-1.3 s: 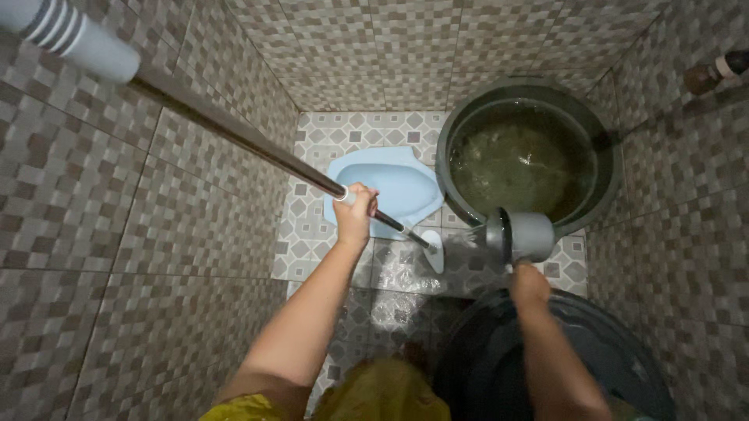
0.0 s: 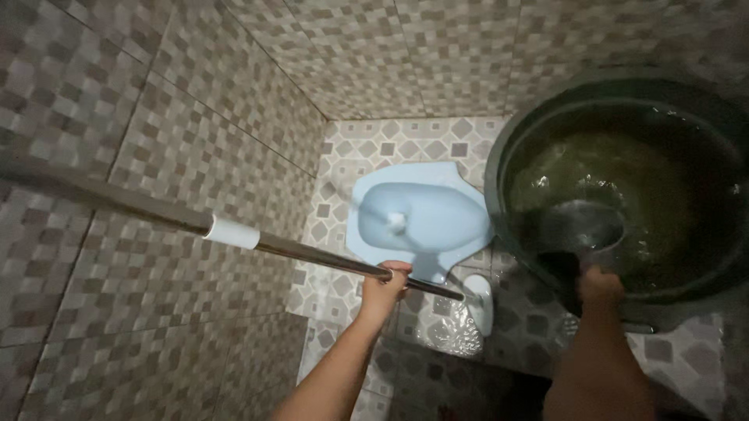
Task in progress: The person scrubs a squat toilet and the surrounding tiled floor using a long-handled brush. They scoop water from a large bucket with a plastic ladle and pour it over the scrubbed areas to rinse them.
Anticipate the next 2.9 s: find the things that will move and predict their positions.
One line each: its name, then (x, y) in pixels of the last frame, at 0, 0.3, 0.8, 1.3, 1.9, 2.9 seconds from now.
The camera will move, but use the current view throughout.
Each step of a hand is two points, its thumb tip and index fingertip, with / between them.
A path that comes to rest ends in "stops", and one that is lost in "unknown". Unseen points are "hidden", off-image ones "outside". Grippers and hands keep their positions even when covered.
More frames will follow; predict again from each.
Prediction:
long-handled scrub brush with metal pole: (233, 233) (255, 255) (207, 301) (242, 267) (246, 295) (315, 271)
gray plastic water ladle: (582, 232) (556, 214) (447, 257) (369, 247) (389, 83) (585, 249)
left hand: (406, 273)/(410, 269) (400, 283)/(403, 280) (319, 297)/(323, 297) (288, 283)/(293, 288) (287, 303)/(293, 307) (426, 297)/(432, 296)
right hand: (596, 264)/(596, 269) (568, 273)/(562, 281) (487, 313)/(494, 317) (364, 273)/(381, 271) (379, 151)/(388, 144) (573, 305)/(579, 303)

